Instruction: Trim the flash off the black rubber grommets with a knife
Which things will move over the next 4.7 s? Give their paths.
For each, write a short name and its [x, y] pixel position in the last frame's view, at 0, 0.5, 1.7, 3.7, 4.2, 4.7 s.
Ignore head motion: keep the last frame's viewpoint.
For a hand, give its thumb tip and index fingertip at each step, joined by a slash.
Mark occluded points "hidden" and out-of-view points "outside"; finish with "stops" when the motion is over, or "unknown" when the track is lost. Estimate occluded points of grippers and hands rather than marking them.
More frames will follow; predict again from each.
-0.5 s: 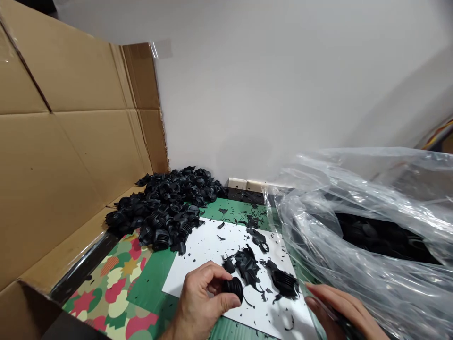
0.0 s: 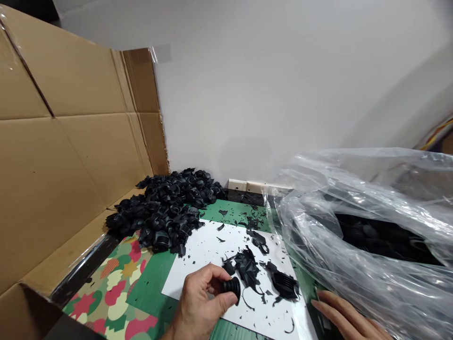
ribbed black rubber grommet: [231, 288] [233, 288] [231, 288] [229, 291] [231, 295] [232, 299]
left hand: [233, 297]/[232, 284] [236, 295]/[230, 282] [230, 279]/[229, 277] [223, 285]/[230, 291] [224, 288]/[235, 295] [223, 288]/[237, 298]

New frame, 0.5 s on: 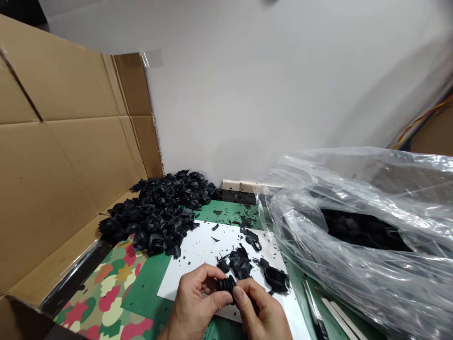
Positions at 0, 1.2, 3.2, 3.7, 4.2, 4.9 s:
ribbed black rubber grommet: [227, 286] [226, 287] [223, 289] [226, 293] [226, 297] [225, 290]
left hand: [231, 293]/[225, 281] [224, 278]/[224, 276] [217, 284]/[225, 289] [218, 287]/[229, 293] [218, 287]/[231, 296] [219, 284]/[225, 287]

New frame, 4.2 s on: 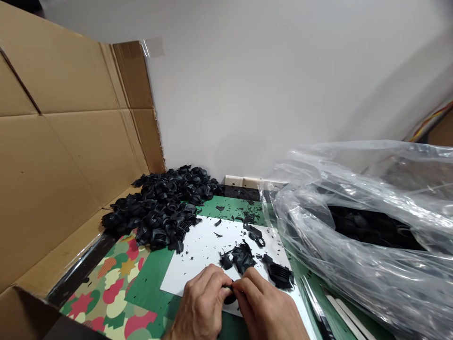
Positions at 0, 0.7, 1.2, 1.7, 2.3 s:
ribbed black rubber grommet: [229, 292] [227, 285] [226, 281] [227, 283] [227, 276]
left hand: [220, 282]/[233, 291] [221, 280]/[228, 283] [225, 279]/[225, 274] [228, 267]/[225, 273] [234, 290]/[228, 268]
right hand: [239, 285]/[234, 296] [258, 275]/[261, 289] [233, 279]/[233, 295] [235, 272]/[237, 292] [236, 275]/[235, 292]

